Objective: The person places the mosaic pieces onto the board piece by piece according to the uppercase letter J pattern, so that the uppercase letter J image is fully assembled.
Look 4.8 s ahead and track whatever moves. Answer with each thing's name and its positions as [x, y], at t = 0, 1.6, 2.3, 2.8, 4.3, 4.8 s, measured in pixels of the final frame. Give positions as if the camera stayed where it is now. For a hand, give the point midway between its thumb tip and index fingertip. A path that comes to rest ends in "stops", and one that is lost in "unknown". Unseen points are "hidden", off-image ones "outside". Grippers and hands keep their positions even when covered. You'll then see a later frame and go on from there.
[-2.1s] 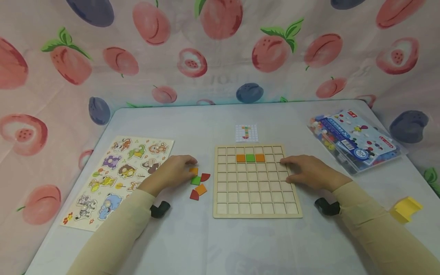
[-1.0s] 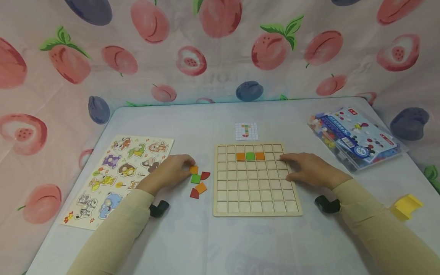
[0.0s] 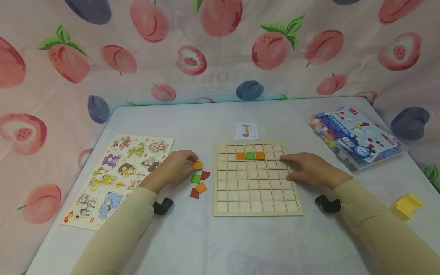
orange square tile: [197, 165] [223, 166] [232, 165] [239, 167] [251, 165] [252, 164]
left hand: [198, 165] [223, 165] [233, 165] [239, 166] [252, 163] [252, 163]

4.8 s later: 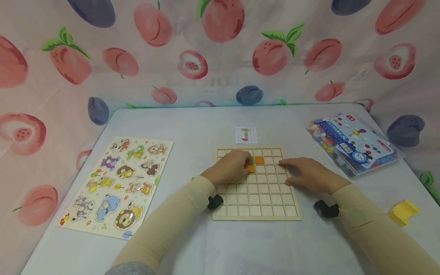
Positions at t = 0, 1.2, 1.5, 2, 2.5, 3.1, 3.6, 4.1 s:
left hand: [252, 166] [252, 167] [251, 168] [246, 164] [231, 165] [210, 170] [199, 173] [196, 175]

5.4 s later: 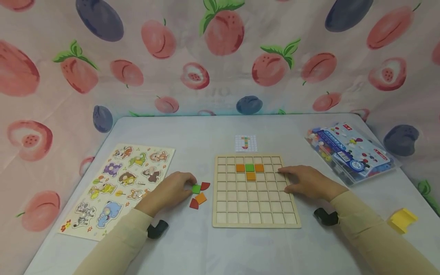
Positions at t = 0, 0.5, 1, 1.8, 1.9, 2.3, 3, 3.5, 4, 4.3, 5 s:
green square tile: [196, 189] [195, 188] [197, 184] [217, 186] [219, 187] [226, 189] [241, 188] [245, 187] [247, 186] [248, 187] [252, 187]
left hand: [195, 188] [194, 187] [196, 183] [217, 186] [218, 186] [224, 187] [240, 185] [244, 185] [246, 184] [247, 184] [249, 187]

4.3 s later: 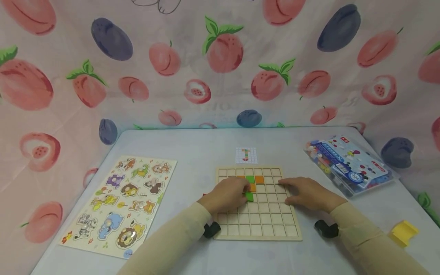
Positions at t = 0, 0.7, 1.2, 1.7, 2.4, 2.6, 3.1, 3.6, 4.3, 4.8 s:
left hand: [248, 194] [250, 197] [251, 196] [248, 192] [222, 190] [217, 191] [206, 195] [201, 200] [203, 206] [205, 208]

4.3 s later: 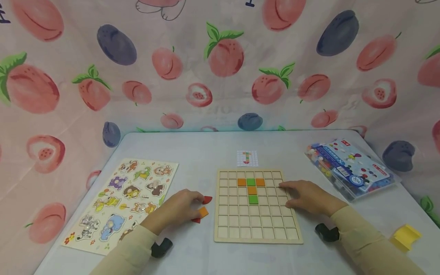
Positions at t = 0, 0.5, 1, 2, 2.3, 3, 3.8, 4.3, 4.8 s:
orange square tile: [203, 212] [203, 212] [203, 209] [206, 209] [211, 209] [230, 210] [244, 211] [248, 212] [252, 211]
left hand: [204, 207] [206, 210] [204, 208] [206, 209] [210, 207] [230, 209] [244, 210] [248, 211] [251, 210]

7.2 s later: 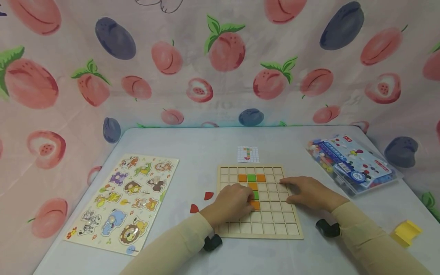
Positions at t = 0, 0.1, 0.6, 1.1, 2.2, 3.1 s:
left hand: [254, 204] [254, 204] [252, 199] [239, 193] [210, 194] [209, 196]

